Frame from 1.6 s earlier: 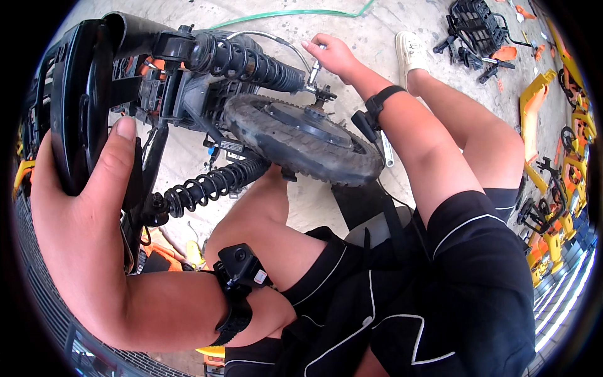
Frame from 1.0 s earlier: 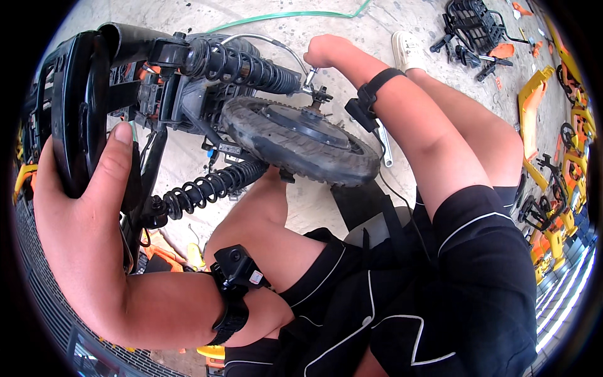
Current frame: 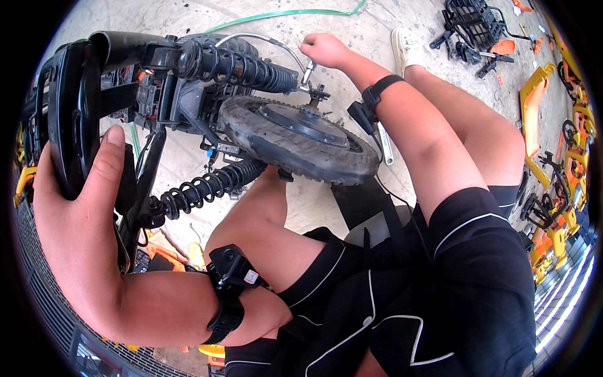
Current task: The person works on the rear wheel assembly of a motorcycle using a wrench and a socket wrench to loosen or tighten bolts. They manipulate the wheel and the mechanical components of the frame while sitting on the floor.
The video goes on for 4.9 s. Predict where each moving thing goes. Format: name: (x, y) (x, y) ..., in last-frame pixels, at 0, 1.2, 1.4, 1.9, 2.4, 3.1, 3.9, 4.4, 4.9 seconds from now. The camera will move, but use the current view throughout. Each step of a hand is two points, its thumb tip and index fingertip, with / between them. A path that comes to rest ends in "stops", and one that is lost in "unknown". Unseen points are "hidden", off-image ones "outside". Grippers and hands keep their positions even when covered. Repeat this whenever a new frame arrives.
red-handled ratchet socket wrench: (309, 70) (312, 64) (311, 67) (311, 64) (317, 61) (309, 57) (308, 60) (348, 65) (351, 70)
black stripped motorcycle frame with rear wheel: (205, 109) (204, 109) (206, 108) (205, 108) (209, 104) (204, 108) (202, 113) (207, 104) (216, 101)
left hand: (111, 125)/(92, 136) (112, 119)/(99, 132) (111, 120)/(98, 133) (110, 120)/(91, 134) (112, 121)/(93, 134) (108, 131)/(89, 146) (109, 136)/(87, 145) (115, 133)/(94, 141) (104, 144)/(75, 154)
right hand: (299, 49)/(306, 50) (295, 52)/(298, 50) (291, 46)/(301, 50) (292, 42)/(296, 42) (306, 46)/(308, 56) (295, 50)/(304, 54) (294, 49)/(303, 52) (325, 28)/(317, 53) (336, 51)/(321, 51)

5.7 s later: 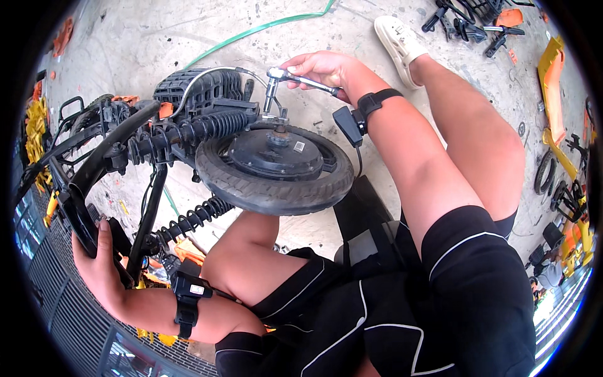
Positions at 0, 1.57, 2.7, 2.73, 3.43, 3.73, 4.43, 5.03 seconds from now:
red-handled ratchet socket wrench: (307, 83) (274, 95) (273, 93) (273, 93) (274, 97) (273, 93) (277, 95) (305, 73)
left hand: (99, 220)/(96, 222) (100, 219)/(97, 220) (99, 219)/(96, 221) (99, 219)/(96, 221) (98, 221)/(91, 226) (98, 221)/(91, 222) (100, 220)/(84, 229) (99, 222)/(94, 225)
right hand: (290, 69)/(280, 70) (272, 77)/(277, 76) (262, 73)/(266, 71) (263, 74)/(268, 72) (269, 76)/(276, 75) (257, 74)/(265, 72) (258, 71)/(264, 70) (292, 39)/(297, 41)

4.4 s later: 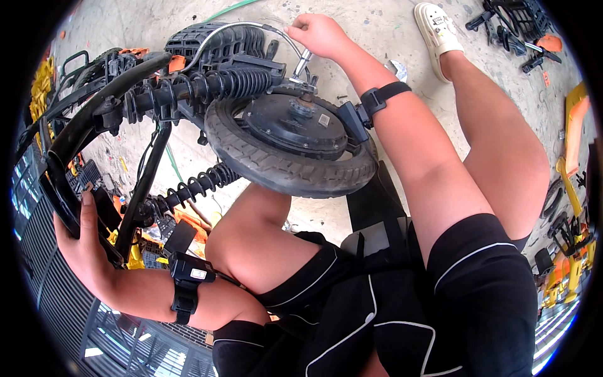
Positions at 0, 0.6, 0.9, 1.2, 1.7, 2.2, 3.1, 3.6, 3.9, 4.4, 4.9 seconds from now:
red-handled ratchet socket wrench: (304, 60) (337, 43) (356, 45) (358, 70) (366, 75) (306, 57) (345, 34) (340, 36) stops
left hand: (86, 192)/(72, 200) (86, 194)/(82, 195) (95, 203)/(85, 198) (103, 210)/(86, 196) (109, 222)/(84, 198) (104, 230)/(76, 201) (80, 211)/(75, 216) (79, 217)/(76, 217) (66, 207)/(66, 205) (76, 211)/(75, 199) (81, 218)/(81, 214)
right hand: (288, 31)/(294, 32) (331, 4)/(334, 8) (371, 7)/(369, 14) (388, 78)/(394, 77) (403, 79)/(406, 70) (343, 66)/(344, 55) (378, 51)/(380, 41) (321, 74)/(317, 71) (324, 77)/(322, 78) (353, 104)/(345, 100) (361, 113)/(357, 112)

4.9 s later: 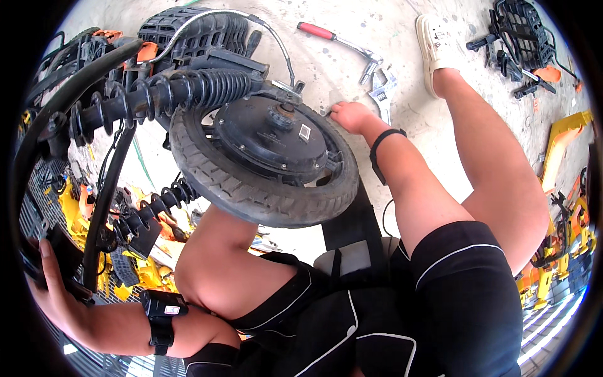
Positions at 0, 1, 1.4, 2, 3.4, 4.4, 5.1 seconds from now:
black stripped motorcycle frame with rear wheel: (165, 115) (107, 218) (113, 258) (110, 268) (128, 162) (152, 124) (117, 285)
small metal axle bracket: (285, 89) (277, 81) (284, 78) (291, 75) (290, 77) (361, 120) (361, 120)
right hand: (341, 120)/(336, 118) (275, 71)/(305, 70) (277, 68)/(294, 44) (280, 68)/(304, 45) (302, 73)/(302, 75) (361, 121)/(365, 131) (317, 212)/(332, 165)

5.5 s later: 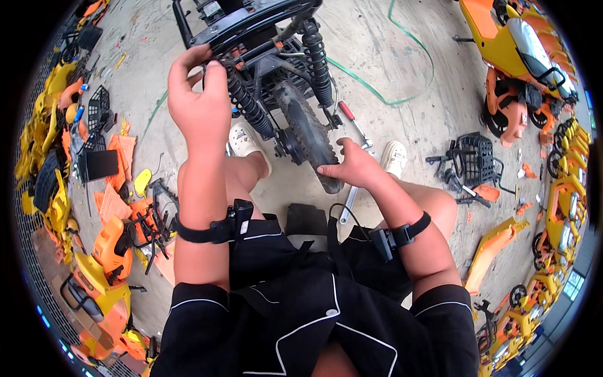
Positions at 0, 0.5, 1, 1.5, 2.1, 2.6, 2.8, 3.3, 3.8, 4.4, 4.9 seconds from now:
red-handled ratchet socket wrench: (354, 123) (354, 123) (354, 123) (354, 123) (354, 123) (353, 120) (356, 122) (353, 121) (383, 122) (407, 144) (391, 156)
black stripped motorcycle frame with rear wheel: (278, 74) (277, 81) (275, 86) (283, 86) (279, 82) (282, 77) (282, 76) (270, 80) (277, 81) (281, 82) (284, 89)
left hand: (212, 63)/(203, 50) (206, 73)/(218, 69) (218, 87)/(217, 81) (235, 83)/(221, 80) (240, 75)/(228, 76) (231, 82)/(216, 78) (234, 84)/(219, 79) (246, 83)/(229, 81) (255, 80)/(227, 76) (243, 70)/(229, 68) (243, 75)/(239, 71)
right hand: (321, 169)/(342, 143) (319, 168)/(332, 151) (318, 164)/(325, 143) (320, 167)/(328, 146) (371, 154)/(372, 156) (364, 148)/(372, 145) (363, 148)/(371, 145) (364, 136)/(371, 132) (403, 124)/(417, 119) (420, 156)/(431, 155) (403, 158)/(413, 148)

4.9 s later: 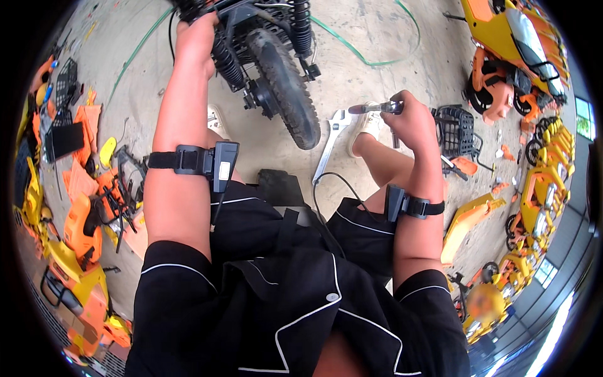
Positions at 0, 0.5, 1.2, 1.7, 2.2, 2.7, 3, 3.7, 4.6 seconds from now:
red-handled ratchet socket wrench: (377, 107) (327, 50) (355, 107) (372, 148) (363, 89) (296, 113) (206, 125) (179, 64) (133, 87)
black stripped motorcycle frame with rear wheel: (259, 33) (256, 31) (256, 31) (241, 40) (242, 51) (242, 51) (242, 51) (255, 34) (255, 32)
left hand: (215, 15)/(211, 13) (189, 77)/(173, 63) (200, 48)/(173, 32) (321, 23)/(318, 1) (318, 40)/(311, 25) (270, 110)/(296, 124) (228, 133)/(226, 144) (196, 62)/(198, 75) (142, 79)/(152, 84)
right hand: (388, 114)/(399, 105) (365, 53)/(376, 38) (371, 99)/(380, 85) (379, 145)/(386, 136) (417, 101)/(423, 71) (369, 90)/(342, 47) (311, 53)/(312, 43) (286, 97)/(290, 68) (287, 111)/(299, 72)

